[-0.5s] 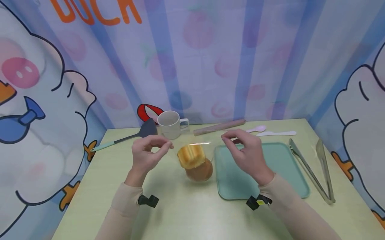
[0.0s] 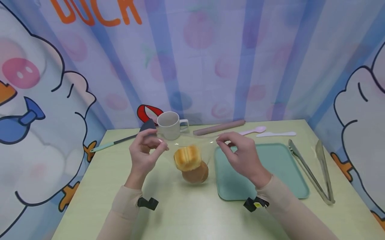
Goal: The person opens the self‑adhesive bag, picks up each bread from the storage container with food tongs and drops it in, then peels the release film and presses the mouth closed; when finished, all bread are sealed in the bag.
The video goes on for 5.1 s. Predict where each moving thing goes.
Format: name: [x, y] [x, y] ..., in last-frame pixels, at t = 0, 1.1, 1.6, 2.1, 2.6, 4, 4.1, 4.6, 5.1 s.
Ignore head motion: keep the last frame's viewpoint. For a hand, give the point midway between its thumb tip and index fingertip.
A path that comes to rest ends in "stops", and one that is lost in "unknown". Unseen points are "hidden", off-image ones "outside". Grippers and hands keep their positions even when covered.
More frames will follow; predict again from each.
clear self-adhesive bag with two breads: [191, 162] [189, 167] [191, 167] [194, 170] stops
left hand: [164, 136] [163, 137] [172, 140] [194, 142] [205, 137] [198, 133] [198, 133] [201, 133] [198, 133]
right hand: [217, 139] [206, 140] [205, 140] [206, 140] [204, 141] [200, 137] stops

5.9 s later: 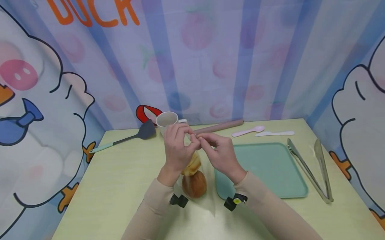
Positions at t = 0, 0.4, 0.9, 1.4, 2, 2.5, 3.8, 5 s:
clear self-adhesive bag with two breads: [193, 171] [194, 169] [196, 168] [198, 167] [198, 167] stops
thin clear release film strip: hidden [189, 134] [185, 134] [180, 135] [171, 137] [167, 138] [145, 139] [126, 166]
left hand: [191, 132] [175, 131] [178, 135] [170, 135] [162, 136] [156, 138] [128, 140] [138, 144]
right hand: [196, 137] [203, 135] [206, 133] [207, 132] stops

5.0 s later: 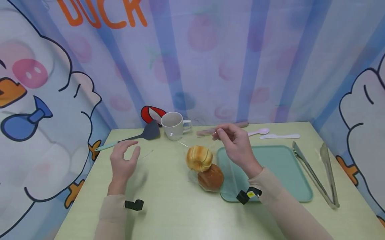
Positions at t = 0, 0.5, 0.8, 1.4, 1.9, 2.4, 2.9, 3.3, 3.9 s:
clear self-adhesive bag with two breads: [205, 165] [204, 165] [202, 164] [195, 160] [194, 161] [194, 161] [193, 163] [191, 165] [193, 161]
left hand: [143, 143] [178, 141] [175, 142] [170, 140] [169, 138] [168, 135] [167, 136] [166, 140] [169, 140]
right hand: [214, 130] [217, 129] [221, 126] [220, 125] [214, 134] [216, 132] [218, 133] [220, 135] [215, 138]

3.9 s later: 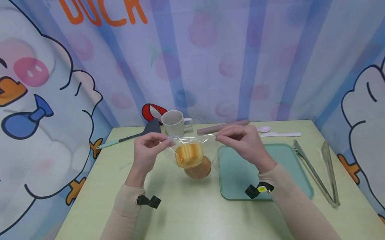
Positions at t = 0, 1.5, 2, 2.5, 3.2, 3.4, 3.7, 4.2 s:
clear self-adhesive bag with two breads: [193, 159] [193, 163] [193, 165] [188, 167] [191, 170] [192, 173] stops
left hand: [170, 138] [176, 134] [175, 134] [165, 133] [165, 134] [167, 135] [171, 137] [174, 140]
right hand: [216, 137] [195, 131] [188, 141] [203, 141] [209, 136] [210, 136] [210, 139] [209, 142]

